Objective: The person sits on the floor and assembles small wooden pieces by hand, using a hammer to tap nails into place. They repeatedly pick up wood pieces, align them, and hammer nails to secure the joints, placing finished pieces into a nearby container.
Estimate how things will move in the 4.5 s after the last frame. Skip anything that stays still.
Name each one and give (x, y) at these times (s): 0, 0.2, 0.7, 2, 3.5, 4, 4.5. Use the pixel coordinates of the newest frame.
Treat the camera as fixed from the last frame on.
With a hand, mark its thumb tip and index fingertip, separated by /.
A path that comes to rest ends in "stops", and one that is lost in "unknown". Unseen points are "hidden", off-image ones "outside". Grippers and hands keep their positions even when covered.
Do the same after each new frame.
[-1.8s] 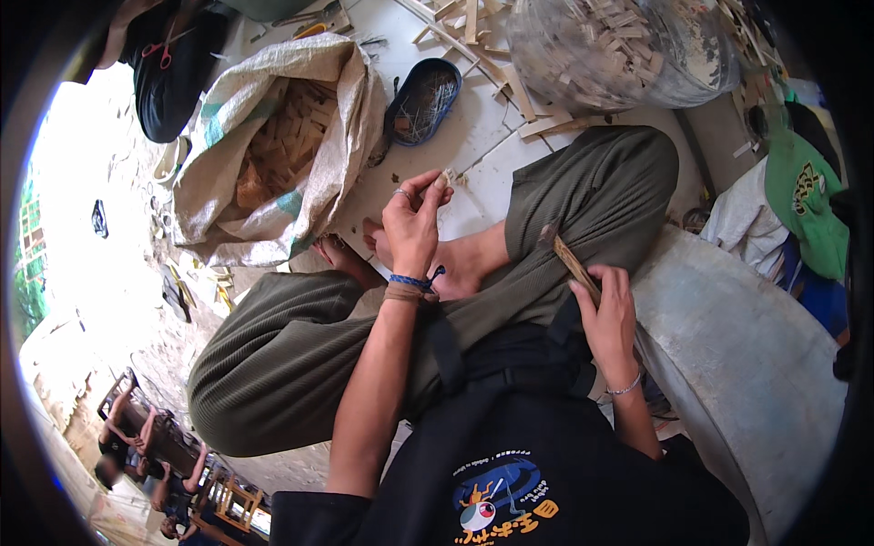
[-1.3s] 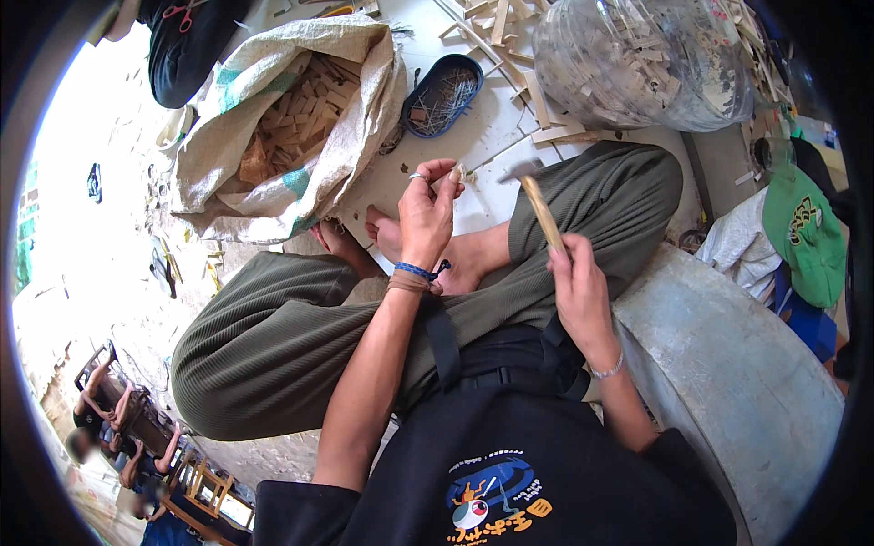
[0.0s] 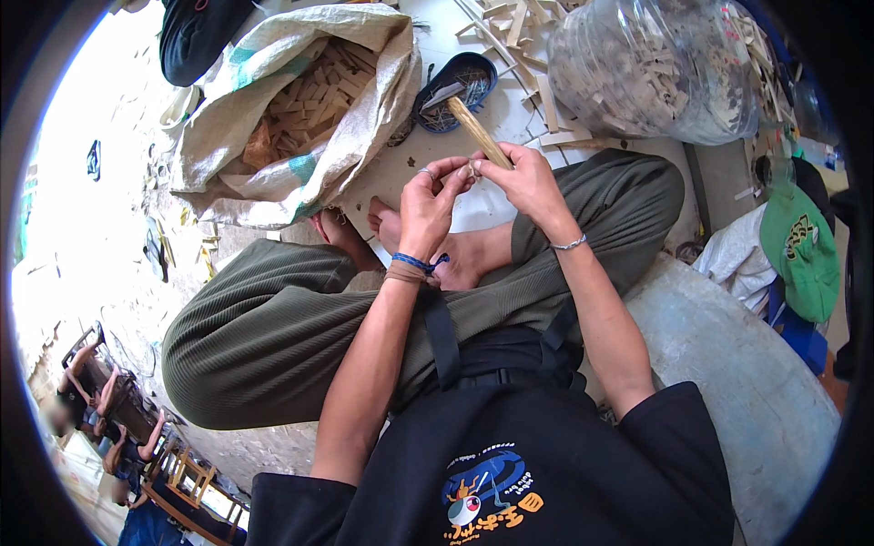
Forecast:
wooden-handled hammer: (481, 135) (481, 137) (485, 138) (524, 200) (534, 160) (460, 142) (445, 142)
small wooden slat assembly: (468, 169) (469, 169) (470, 168) (469, 167) (465, 164) (453, 161) (459, 177)
left hand: (466, 171)/(464, 159) (465, 170)/(463, 160) (466, 168)/(464, 160) (464, 161)/(463, 154) (460, 159)/(459, 151) (446, 160)/(448, 151) (447, 193)/(439, 161)
right hand: (478, 163)/(478, 158) (478, 164)/(479, 160) (480, 163)/(480, 157) (528, 218)/(528, 186) (531, 185)/(538, 157) (459, 171)/(475, 157) (467, 201)/(483, 174)

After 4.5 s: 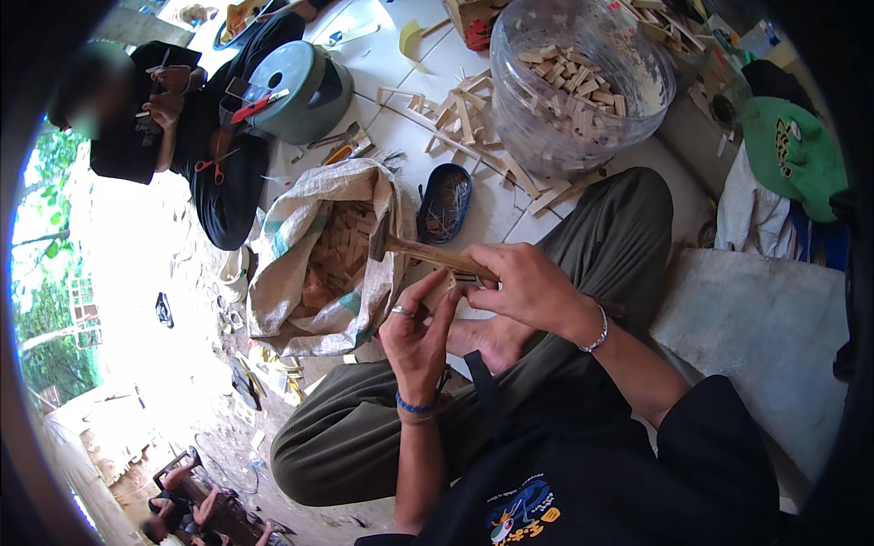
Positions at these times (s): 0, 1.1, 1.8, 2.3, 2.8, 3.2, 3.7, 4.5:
wooden-handled hammer: (440, 257) (465, 268) (477, 204) (503, 237) (499, 240) (502, 234) (553, 261) (511, 169)
small wooden slat assembly: (457, 280) (433, 312) (449, 239) (489, 258) (496, 256) (495, 253) (491, 261) (458, 216)
left hand: (455, 295)/(439, 273) (446, 325)/(422, 291) (446, 255)/(439, 232) (492, 265)/(491, 250) (501, 260)/(497, 247) (498, 259)/(496, 248) (496, 264)/(490, 249) (466, 225)/(462, 213)
right hand: (469, 296)/(476, 271) (459, 317)/(451, 287) (465, 244)/(464, 221) (504, 260)/(512, 247) (502, 254)/(505, 243) (505, 251)/(510, 239) (565, 289)/(566, 259) (516, 221)/(513, 208)

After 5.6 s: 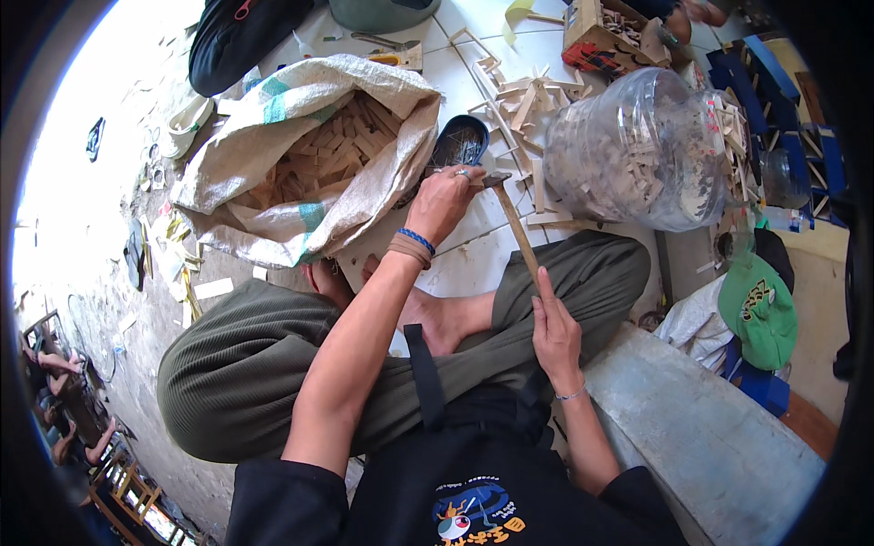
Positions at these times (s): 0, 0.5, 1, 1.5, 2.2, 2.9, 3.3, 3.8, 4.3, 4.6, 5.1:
wooden-handled hammer: (520, 238) (524, 232) (518, 232) (516, 228) (516, 254) (506, 273) (510, 274) (495, 269) (496, 265) (493, 267) (506, 269)
small wooden slat assembly: (477, 182) (477, 177) (474, 176) (470, 172) (449, 233) (451, 247) (456, 232) (450, 234) (452, 236) stops
left hand: (476, 189)/(480, 174) (478, 188)/(479, 174) (477, 186)/(477, 172) (475, 182)/(475, 166) (458, 227)/(455, 211) (458, 239)/(450, 224) (461, 221)/(458, 208) (452, 226)/(445, 213) (455, 228)/(447, 214) stops
right hand: (539, 304)/(545, 269) (537, 298)/(543, 264) (532, 294)/(540, 262) (533, 291)/(540, 258) (537, 316)/(547, 279) (525, 338)/(531, 301) (528, 337)/(535, 301) (521, 334)/(522, 299) (516, 327)/(519, 297) (521, 330)/(520, 300) (525, 332)/(531, 302)

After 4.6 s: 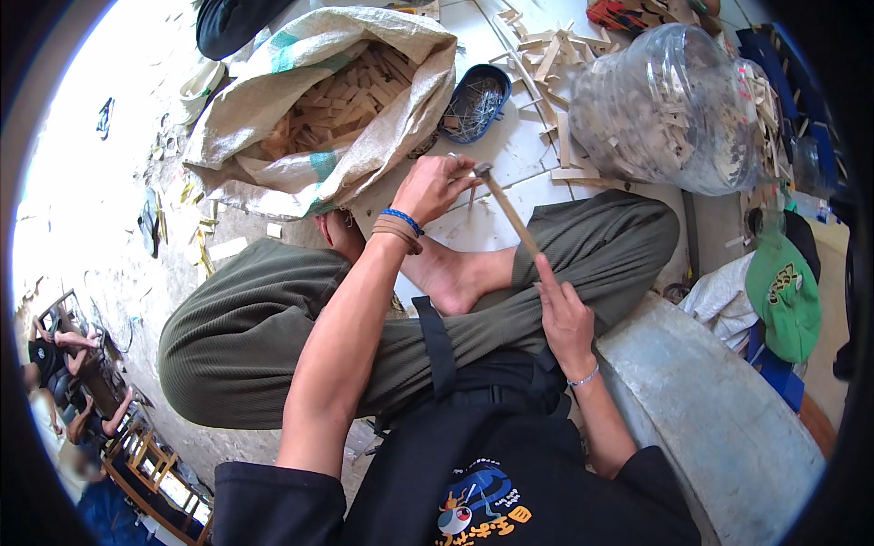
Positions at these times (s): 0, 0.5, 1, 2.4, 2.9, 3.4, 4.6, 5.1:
wooden-handled hammer: (515, 221) (528, 223) (531, 219) (558, 167) (555, 155) (549, 257) (570, 221) (556, 251)
small wooden slat assembly: (472, 188) (475, 193) (485, 162) (528, 212) (506, 193) (494, 147) (484, 168) (505, 184)
left hand: (478, 179)/(470, 163) (478, 181)/(472, 167) (493, 170)/(492, 153) (527, 224)/(527, 206) (516, 203)/(513, 185) (510, 186)/(524, 170) (489, 176)/(494, 154) (501, 192)/(504, 191)
right hand: (542, 290)/(543, 257) (546, 292)/(554, 259) (550, 287)/(558, 253) (536, 212)/(540, 216) (551, 219)/(562, 214) (579, 310)/(586, 288) (593, 293)/(601, 269) (587, 304)/(596, 275)

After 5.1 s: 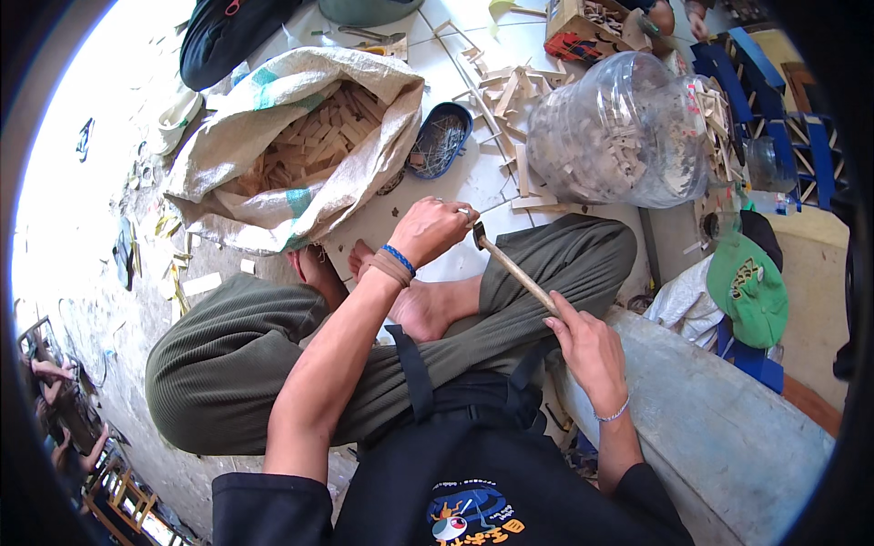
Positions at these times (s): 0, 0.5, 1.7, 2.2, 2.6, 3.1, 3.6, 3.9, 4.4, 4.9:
wooden-handled hammer: (519, 274) (517, 284) (444, 385) (423, 420) (447, 407) (468, 264) (387, 173) (408, 156) (516, 342) (503, 291)
small wooden slat assembly: (468, 216) (467, 228) (395, 286) (373, 267) (355, 252) (334, 234) (400, 263) (420, 243) (329, 228) (415, 259)
left hand: (465, 224)/(467, 222) (468, 240)/(473, 231) (402, 293)/(384, 279) (357, 354)/(353, 335) (321, 299)/(316, 281) (350, 235)/(333, 231) (392, 268)/(417, 226) (419, 214)/(423, 221) (320, 171)/(351, 231) (416, 221)/(411, 256)
right hand: (552, 321)/(558, 293) (550, 335)/(555, 306) (502, 428)/(492, 396) (489, 460)/(472, 428) (498, 449)/(489, 417) (491, 337)/(502, 305) (422, 282)/(437, 253) (449, 267)/(465, 233) (520, 384)/(534, 380) (519, 241)/(525, 237)

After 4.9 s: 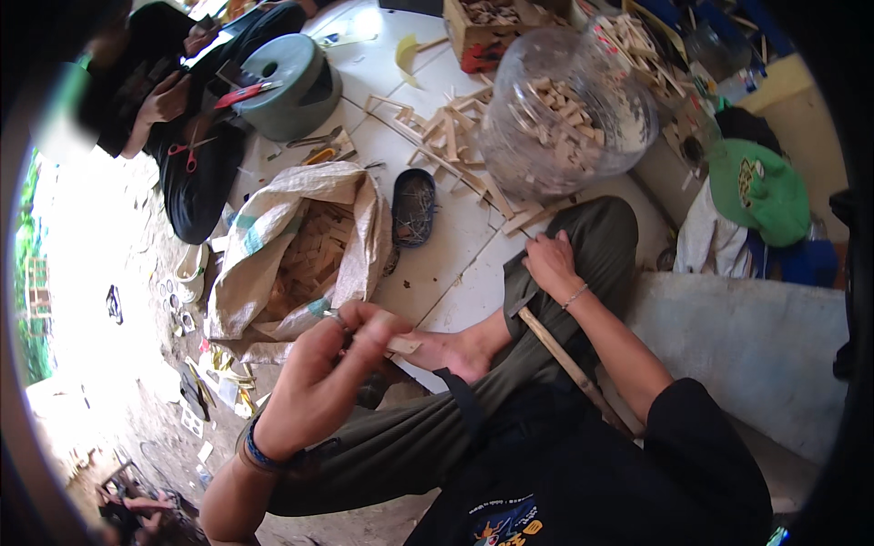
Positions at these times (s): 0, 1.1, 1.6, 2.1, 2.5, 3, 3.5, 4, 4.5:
small wooden slat assembly: (396, 343) hidden hidden (430, 323) (428, 289) (452, 288) (477, 298) (476, 299) (471, 288)
small metal nail: hidden hidden hidden (417, 192) (415, 194) (445, 243) (471, 256) (477, 257) (479, 266)
left hand: (378, 319)/(398, 338) (422, 433)/(390, 410) (425, 429)/(402, 405) (435, 330)/(411, 317) (445, 293)/(414, 290) (443, 299)/(433, 303) (480, 307)/(463, 301) (478, 308)/(461, 301) (473, 300)/(461, 290)
right hand: (528, 259)/(531, 252) (433, 190)/(431, 184) (423, 193)/(424, 195) (418, 198)/(415, 188) (420, 194)/(417, 191) (449, 246)/(445, 240) (475, 257)/(473, 252) (483, 260)/(478, 254) (491, 266)/(488, 259)

